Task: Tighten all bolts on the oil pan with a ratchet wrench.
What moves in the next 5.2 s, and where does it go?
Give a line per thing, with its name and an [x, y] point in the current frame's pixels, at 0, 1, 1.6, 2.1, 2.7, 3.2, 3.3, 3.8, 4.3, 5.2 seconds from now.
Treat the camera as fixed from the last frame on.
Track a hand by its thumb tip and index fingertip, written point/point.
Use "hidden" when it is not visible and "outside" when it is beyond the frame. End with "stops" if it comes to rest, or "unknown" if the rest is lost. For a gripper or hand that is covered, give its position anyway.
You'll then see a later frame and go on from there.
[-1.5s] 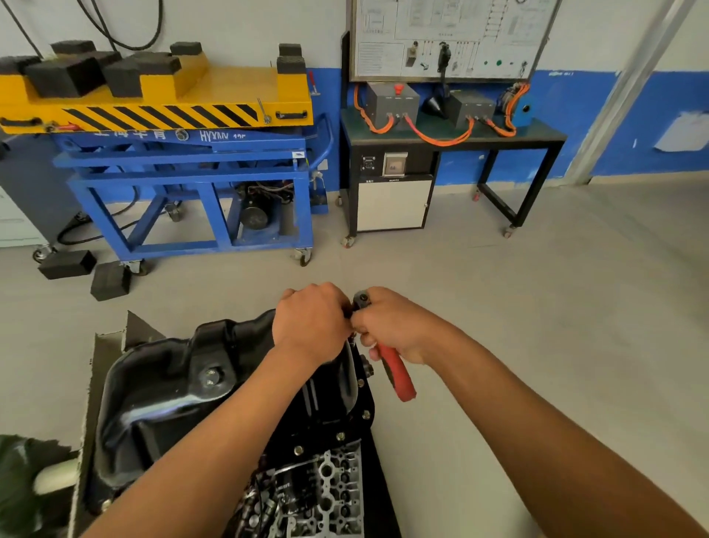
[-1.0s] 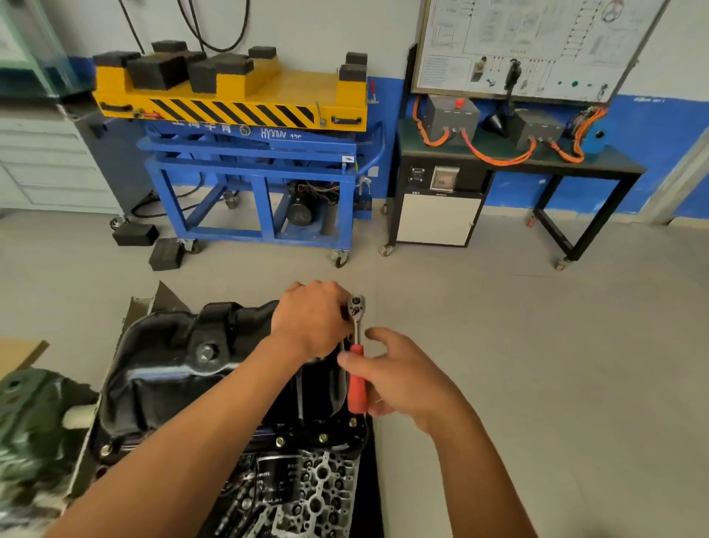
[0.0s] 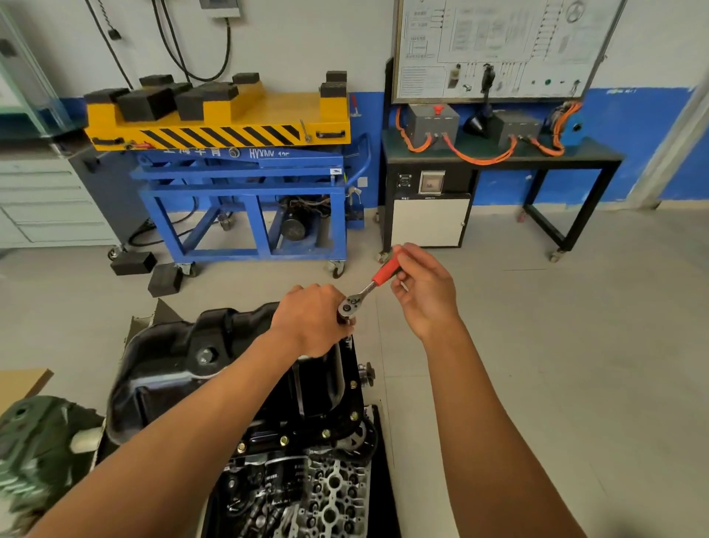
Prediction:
red-handled ratchet wrench: [374, 283] [358, 344] [372, 281] [343, 344] [386, 306] [376, 278] [387, 288] [352, 339] [378, 334] [377, 290]
left hand: [353, 315]/[345, 316] [344, 315]/[356, 294] [347, 311]/[349, 293] [361, 310]/[349, 293] [349, 311]/[354, 288] [349, 310]/[350, 275] [350, 308]/[350, 277] [338, 308]/[349, 288] [352, 310]/[358, 281] [353, 307]/[355, 286]
right hand: [397, 257]/[397, 246] [358, 370]/[375, 370] [394, 266]/[394, 257] [327, 387]/[359, 376] [410, 320]/[409, 298] [385, 269]/[394, 276] [387, 287]/[414, 289] [332, 351]/[377, 350] [367, 350]/[395, 340] [354, 301]/[385, 294]

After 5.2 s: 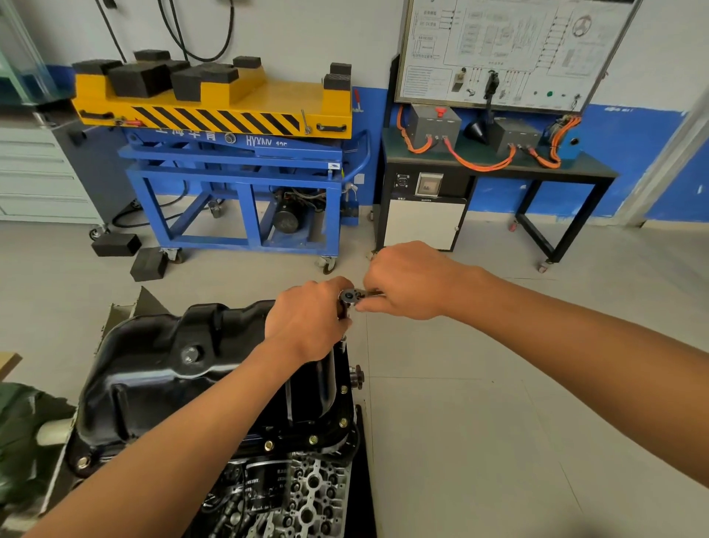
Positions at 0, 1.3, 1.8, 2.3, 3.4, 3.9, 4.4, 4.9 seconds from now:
red-handled ratchet wrench: [377, 294] [359, 271] [380, 330] [346, 341] [368, 294] [340, 340] [388, 314] [359, 290]
left hand: [350, 309]/[352, 288] [350, 310]/[344, 280] [350, 303]/[346, 286] [335, 307]/[345, 280] [347, 303]/[345, 275] [328, 312]/[345, 285] [348, 310]/[353, 285] [350, 310]/[348, 275]
right hand: [353, 305]/[385, 299] [358, 298]/[348, 289] [338, 306]/[379, 307] [339, 307]/[357, 329] [344, 300]/[381, 301] [342, 301]/[352, 326] [370, 297]/[373, 300] [368, 282]/[358, 291]

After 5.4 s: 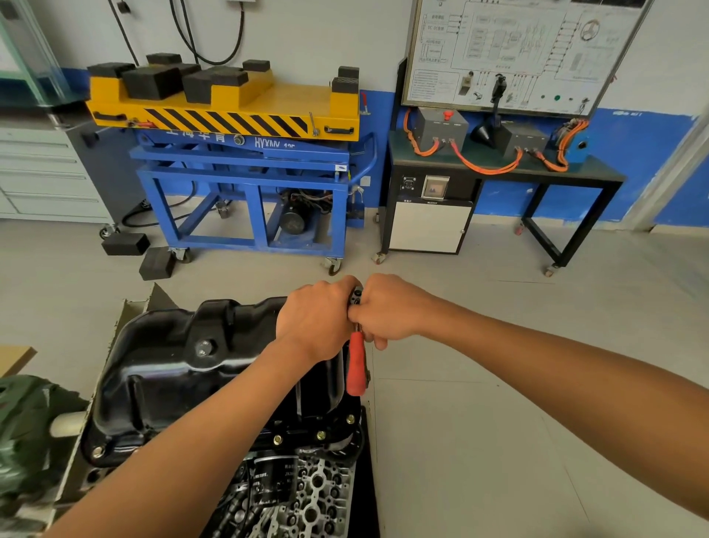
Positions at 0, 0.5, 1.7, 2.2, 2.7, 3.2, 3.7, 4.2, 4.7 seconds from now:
red-handled ratchet wrench: [357, 337] [356, 344] [395, 327] [360, 345] [368, 291] [372, 290] [355, 347] [402, 315] [367, 275]
left hand: [347, 307]/[355, 285] [345, 310]/[354, 291] [362, 304]/[359, 285] [348, 308]/[354, 289] [357, 309]/[353, 285] [360, 304]/[355, 283] [357, 307]/[354, 292] stops
right hand: [354, 312]/[365, 338] [348, 315]/[364, 328] [360, 310]/[399, 309] [350, 308]/[378, 320] [388, 279]/[382, 294] [359, 305]/[380, 301] [355, 301]/[377, 321] [358, 311]/[373, 307] [359, 310]/[350, 297]

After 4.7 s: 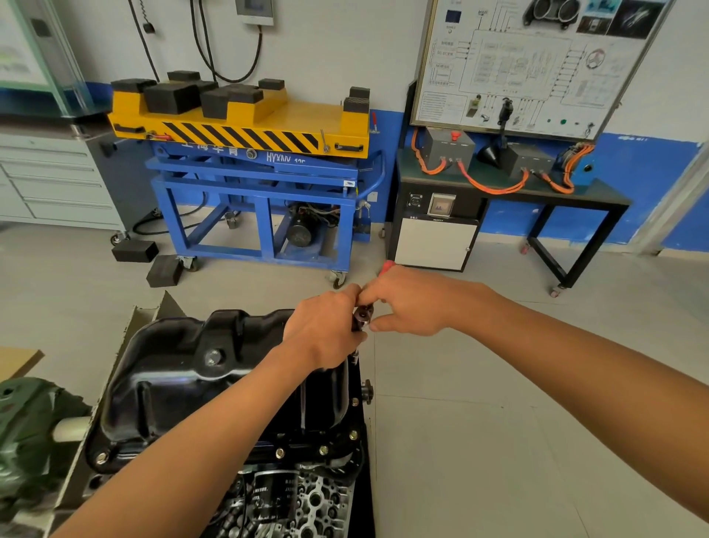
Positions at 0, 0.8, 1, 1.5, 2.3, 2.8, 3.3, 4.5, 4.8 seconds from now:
red-handled ratchet wrench: [374, 291] [365, 362] [375, 360] [387, 296] [385, 352] [355, 356] [395, 347] [378, 365] [361, 369]
left hand: [364, 325]/[359, 305] [348, 328]/[357, 312] [351, 323]/[360, 310] [369, 326]/[365, 304] [363, 325]/[364, 310] [352, 324]/[361, 312] [364, 322]/[366, 302] [362, 327]/[364, 317] [345, 327]/[362, 323]
right hand: [366, 325]/[358, 311] [350, 355]/[392, 360] [357, 355]/[396, 361] [389, 300]/[394, 300] [365, 341]/[396, 358] [343, 373]/[358, 386] [405, 366]/[401, 349] [359, 382]/[405, 384] [338, 389]/[381, 389]

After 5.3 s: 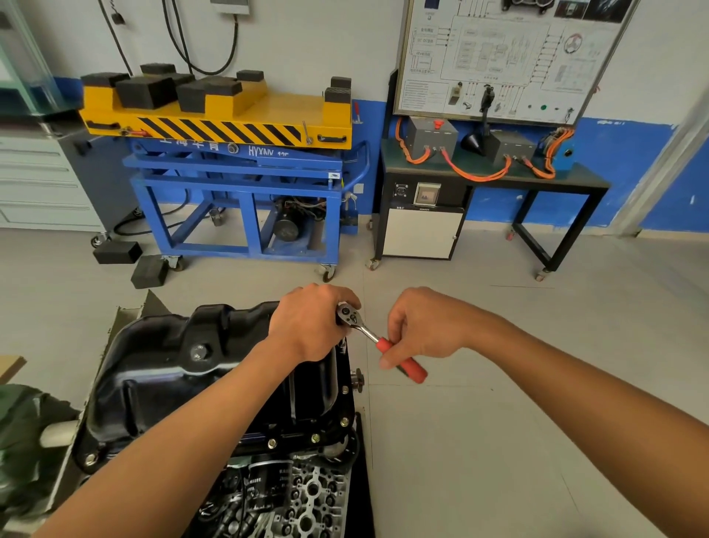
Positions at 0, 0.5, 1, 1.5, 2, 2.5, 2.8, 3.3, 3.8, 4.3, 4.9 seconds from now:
red-handled ratchet wrench: [382, 344] [362, 286] [385, 330] [347, 357] [390, 317] [374, 289] [380, 315] [341, 354] [388, 335] [358, 286] [391, 317]
left hand: [350, 319]/[359, 301] [350, 327]/[354, 299] [347, 314]/[354, 299] [331, 317]/[353, 302] [349, 320]/[354, 308] [350, 317]/[349, 304] [352, 314]/[350, 303] [331, 316]/[347, 310] [350, 321]/[354, 309] [351, 330]/[348, 312] [351, 314]/[348, 310]
right hand: [376, 364]/[395, 355] [384, 279]/[363, 281] [369, 331]/[396, 337] [334, 381]/[365, 370] [400, 322]/[404, 319] [370, 295]/[381, 293] [368, 309]/[396, 323] [326, 368]/[373, 370] [394, 350]/[409, 346] [374, 304]/[355, 279] [386, 319]/[399, 327]

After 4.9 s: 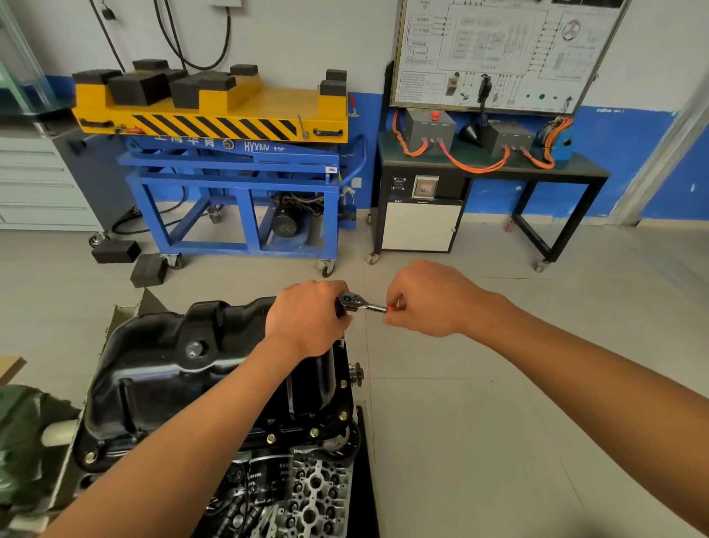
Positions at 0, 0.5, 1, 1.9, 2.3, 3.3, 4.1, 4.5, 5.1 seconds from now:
red-handled ratchet wrench: [388, 311] [341, 350] [386, 320] [385, 295] [385, 310] [380, 322] [392, 351] [389, 360] [341, 392]
left hand: [348, 308]/[345, 305] [335, 313]/[347, 300] [347, 311]/[353, 290] [345, 309]/[351, 289] [351, 310]/[353, 291] [348, 315]/[349, 303] [355, 347]/[355, 328] [349, 356]/[351, 331] [346, 355]/[349, 314]
right hand: [382, 312]/[396, 321] [321, 355]/[363, 361] [380, 333]/[391, 328] [380, 298]/[391, 303] [360, 309]/[399, 315] [361, 313]/[393, 348] [368, 344]/[406, 373] [362, 351]/[405, 386] [317, 433]/[311, 437]

